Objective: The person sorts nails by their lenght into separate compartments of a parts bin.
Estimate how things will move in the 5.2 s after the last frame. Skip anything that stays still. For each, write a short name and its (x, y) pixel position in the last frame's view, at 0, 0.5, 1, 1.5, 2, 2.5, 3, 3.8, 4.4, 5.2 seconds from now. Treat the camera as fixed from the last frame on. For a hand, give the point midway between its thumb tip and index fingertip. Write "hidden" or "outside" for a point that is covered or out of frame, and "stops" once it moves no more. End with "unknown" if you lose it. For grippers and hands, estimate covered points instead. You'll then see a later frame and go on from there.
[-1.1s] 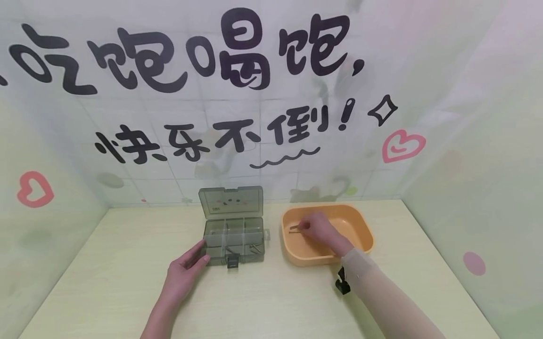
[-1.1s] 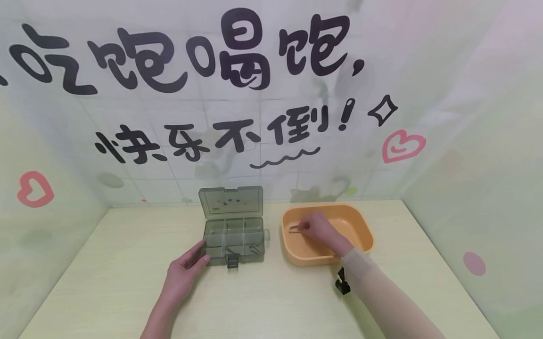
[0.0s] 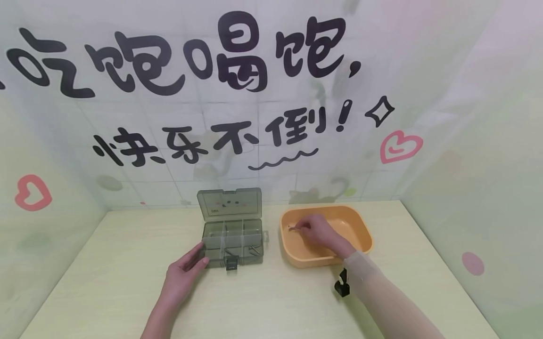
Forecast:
thin dark nail: (294, 228) (292, 226) (285, 223) (275, 225) (263, 224) (249, 228) (234, 236) (232, 238) hidden hidden
right hand: (290, 229) (288, 226) (280, 225) (273, 227) (261, 226) (247, 230) (232, 237) (228, 240) (232, 236) (272, 218)

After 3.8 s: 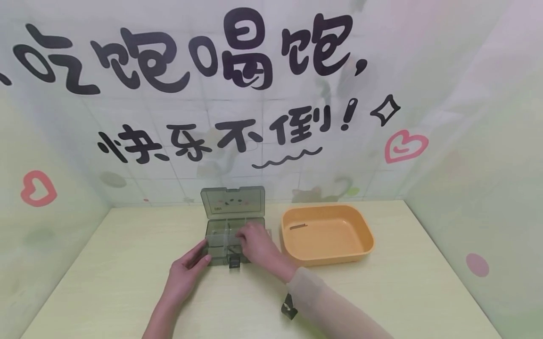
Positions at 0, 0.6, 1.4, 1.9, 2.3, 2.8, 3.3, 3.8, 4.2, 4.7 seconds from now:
right hand: (231, 238) (235, 235) (276, 217) (287, 216) (290, 218) (294, 226) stops

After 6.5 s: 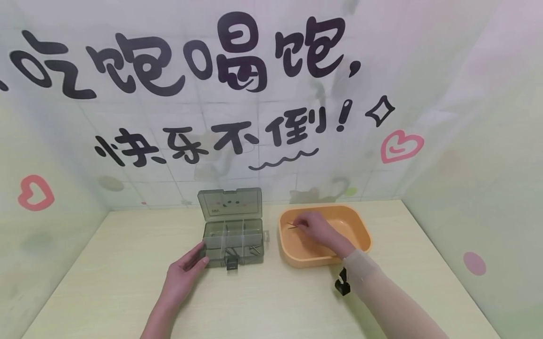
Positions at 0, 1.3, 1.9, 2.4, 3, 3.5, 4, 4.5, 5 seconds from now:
thin dark nail: (292, 224) (268, 219) (257, 228) (247, 233) (234, 236) (232, 237) (233, 241) hidden hidden
right hand: (289, 226) (266, 221) (255, 227) (245, 236) (234, 237) (230, 239) (229, 241) (227, 240) (226, 237)

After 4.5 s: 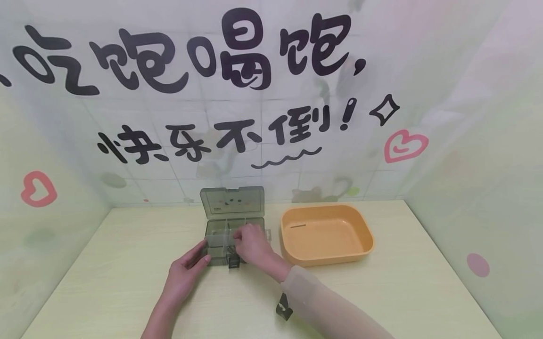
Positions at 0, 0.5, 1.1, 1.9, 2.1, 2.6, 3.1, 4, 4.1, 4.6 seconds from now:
right hand: (229, 239) (228, 236) (244, 225) (280, 218) (284, 218) (290, 220) (291, 223) (293, 231) stops

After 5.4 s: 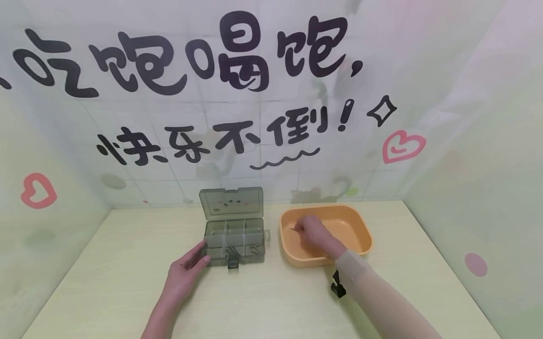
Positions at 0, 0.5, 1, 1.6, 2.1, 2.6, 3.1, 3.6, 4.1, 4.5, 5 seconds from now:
thin dark nail: (295, 229) (295, 226) (294, 226) (290, 225) (278, 224) (262, 228) (240, 235) (232, 236) (232, 239) hidden hidden
right hand: (290, 231) (289, 229) (289, 227) (285, 226) (274, 225) (258, 230) (237, 236) (229, 238) (227, 238) (227, 238) (238, 235)

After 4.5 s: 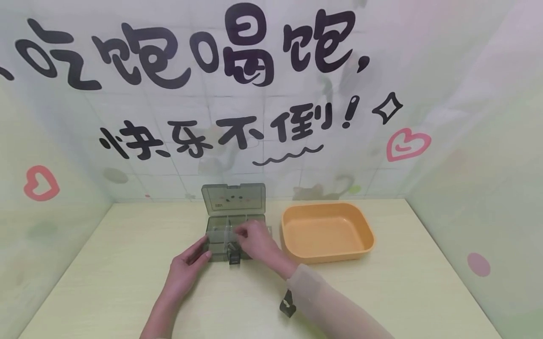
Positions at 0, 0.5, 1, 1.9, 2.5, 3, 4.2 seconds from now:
translucent gray parts bin lid: (234, 197) (234, 197) (234, 197) (234, 197) (234, 198) (234, 199) (234, 225)
left hand: (202, 243) (202, 243) (202, 243) (197, 196) (199, 193) (199, 196) (202, 220)
right hand: (229, 234) (240, 231) (257, 222) (260, 199) (254, 196) (253, 198) (245, 224)

